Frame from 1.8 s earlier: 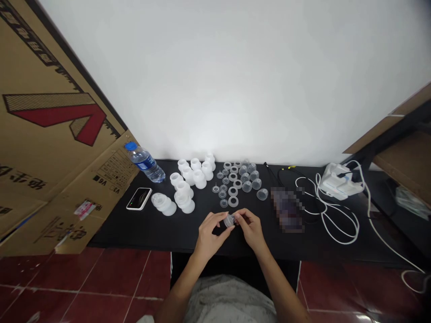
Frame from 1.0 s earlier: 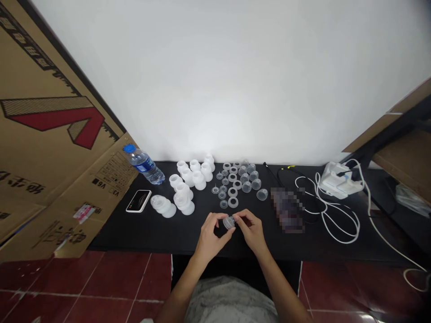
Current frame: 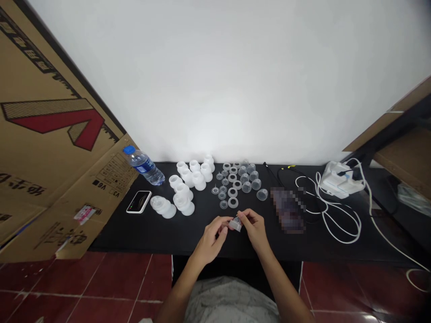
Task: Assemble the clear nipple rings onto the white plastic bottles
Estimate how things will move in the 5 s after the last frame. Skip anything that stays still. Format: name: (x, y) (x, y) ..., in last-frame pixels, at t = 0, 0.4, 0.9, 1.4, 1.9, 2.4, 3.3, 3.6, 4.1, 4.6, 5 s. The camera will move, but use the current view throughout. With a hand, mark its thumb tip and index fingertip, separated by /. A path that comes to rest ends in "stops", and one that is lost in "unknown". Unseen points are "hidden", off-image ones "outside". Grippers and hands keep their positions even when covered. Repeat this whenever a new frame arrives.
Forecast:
clear nipple ring: (235, 224) (232, 226) (230, 230) (226, 225) (235, 216) (236, 216) (246, 215) (244, 217) (248, 215) stops
white plastic bottle: (199, 181) (199, 181) (199, 181) (199, 181) (199, 181) (199, 181) (226, 216) (226, 216) (224, 217) (226, 220) (227, 220)
left hand: (228, 227)/(234, 219) (227, 226)/(229, 229) (229, 230)/(235, 222) (222, 223)/(226, 223) (218, 211)/(221, 200) (212, 188)/(208, 180) (230, 219)/(229, 219) (231, 223)/(217, 205) (228, 224)/(220, 212) (228, 226)/(225, 214) (227, 227)/(225, 212)
right hand: (238, 212)/(238, 220) (235, 214)/(236, 225) (233, 216)/(235, 227) (228, 226)/(229, 211) (237, 216)/(231, 210) (239, 215)/(232, 209) (245, 213)/(242, 209) (244, 215)/(239, 212) (246, 211)/(242, 211) (245, 214)/(243, 215) (246, 213)/(246, 213)

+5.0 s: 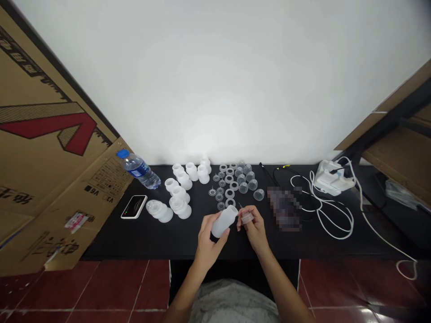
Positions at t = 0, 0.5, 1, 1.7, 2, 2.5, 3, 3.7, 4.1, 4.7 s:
clear nipple ring: (246, 217) (247, 218) (242, 206) (233, 207) (233, 208) (234, 208) (233, 209) stops
right hand: (243, 213)/(243, 214) (243, 212)/(243, 213) (252, 208)/(244, 196) (249, 214)/(238, 199) (249, 215)/(238, 200) (249, 215)/(238, 202) (248, 216)/(237, 202) (249, 217)/(238, 202) (251, 217)/(239, 206) (251, 220)/(239, 209)

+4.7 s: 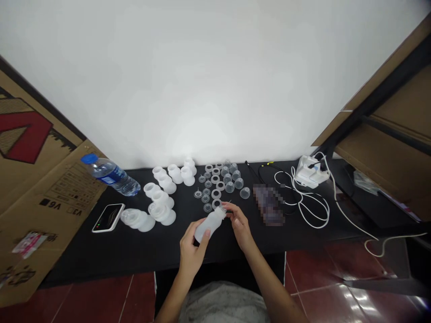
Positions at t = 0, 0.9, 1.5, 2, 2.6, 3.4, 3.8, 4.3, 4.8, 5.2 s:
left hand: (207, 229)/(207, 221) (207, 229)/(207, 220) (207, 229)/(207, 220) (207, 228)/(207, 220) (206, 228)/(205, 221) (204, 229)/(205, 221) (204, 228)/(205, 220) (208, 229)/(205, 218) (207, 229)/(204, 225) (204, 229)/(205, 238)
right hand: (236, 219)/(224, 209) (233, 220)/(225, 212) (235, 216)/(224, 212) (232, 222)/(221, 206) (234, 224)/(221, 206) (226, 232)/(218, 205) (225, 226)/(218, 206) (224, 221)/(218, 205) (229, 219)/(224, 199) (228, 226)/(222, 201)

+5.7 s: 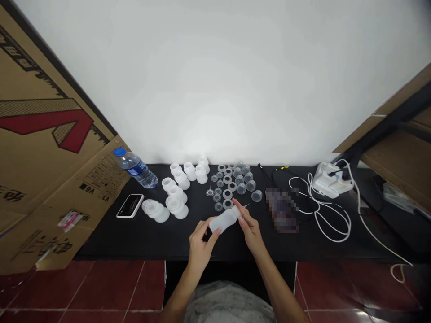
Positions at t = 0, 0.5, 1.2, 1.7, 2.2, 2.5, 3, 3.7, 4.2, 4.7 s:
clear nipple ring: (236, 212) (238, 212) (237, 213) (236, 210) (234, 210) (235, 210) (235, 208) (231, 204) (244, 215) (245, 215)
clear dome cap: (257, 196) (257, 196) (257, 196) (257, 196) (257, 196) (257, 196) (257, 196) (251, 200) (250, 205) (250, 205)
left hand: (218, 227)/(217, 220) (219, 228)/(216, 217) (217, 227)/(216, 216) (215, 225)/(215, 218) (215, 225)/(214, 218) (219, 228)/(215, 215) (219, 227)/(213, 216) (214, 224)/(210, 216) (222, 231)/(219, 217) (224, 231)/(221, 217)
right hand: (239, 217)/(234, 201) (239, 216)/(235, 201) (240, 214)/(237, 202) (241, 214)/(238, 199) (240, 214)/(235, 202) (240, 213)/(235, 202) (240, 215)/(237, 201) (248, 206)/(251, 194) (257, 209)/(249, 210) (258, 210)/(252, 212)

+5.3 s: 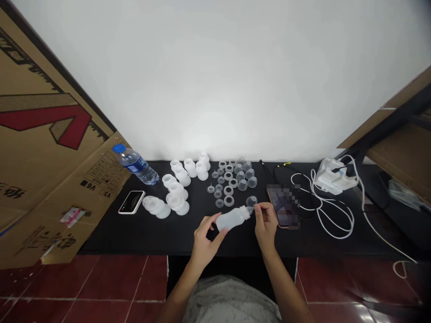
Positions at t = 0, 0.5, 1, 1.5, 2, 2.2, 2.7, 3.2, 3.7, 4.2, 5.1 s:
clear nipple ring: (246, 212) (246, 213) (246, 213) (239, 209) (233, 206) (232, 206) (237, 209) (239, 209) (240, 208) (240, 204) (239, 203)
white plastic bottle: (230, 220) (230, 220) (230, 220) (224, 217) (219, 214) (218, 214) (222, 215) (224, 215) (225, 215) stops
left hand: (224, 227)/(221, 214) (224, 227)/(221, 214) (224, 227)/(221, 214) (218, 224)/(214, 213) (213, 221)/(208, 210) (212, 221)/(206, 209) (215, 222)/(210, 209) (218, 222)/(213, 209) (219, 223)/(213, 210) (222, 226)/(217, 209) (221, 226)/(217, 209)
right hand: (258, 206)/(256, 209) (262, 205)/(258, 208) (258, 206)/(255, 211) (263, 205)/(258, 209) (250, 204)/(252, 198) (253, 203)/(253, 199) (264, 201)/(261, 200) (254, 203)/(254, 202) (252, 204)/(251, 203) (243, 210)/(250, 196) (240, 214)/(248, 196)

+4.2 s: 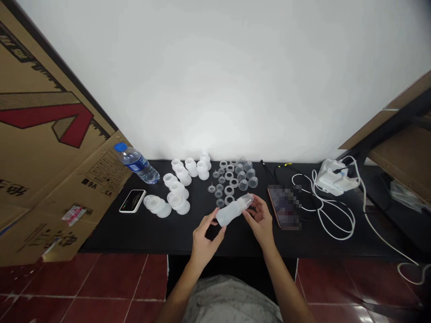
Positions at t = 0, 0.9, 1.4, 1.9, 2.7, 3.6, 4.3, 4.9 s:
clear nipple ring: (241, 204) (240, 203) (239, 205) (241, 206) (246, 210) (243, 212) (226, 220) (191, 194)
white plastic bottle: (228, 214) (227, 213) (226, 215) (229, 215) (232, 217) (232, 221) (226, 223) (194, 198)
clear dome cap: (246, 200) (245, 199) (244, 201) (247, 202) (252, 208) (250, 209) (227, 218) (191, 192)
left hand: (223, 226)/(218, 208) (222, 226)/(217, 209) (222, 228)/(217, 211) (223, 227)/(219, 210) (226, 229)/(224, 211) (228, 230)/(227, 216) (228, 228)/(225, 219) (200, 206)/(194, 201)
right hand: (244, 211)/(251, 196) (240, 214)/(249, 196) (239, 215)/(248, 196) (240, 216)/(251, 199) (245, 212)/(244, 206) (242, 219)/(244, 204) (233, 229)/(232, 213) (234, 221)/(232, 214)

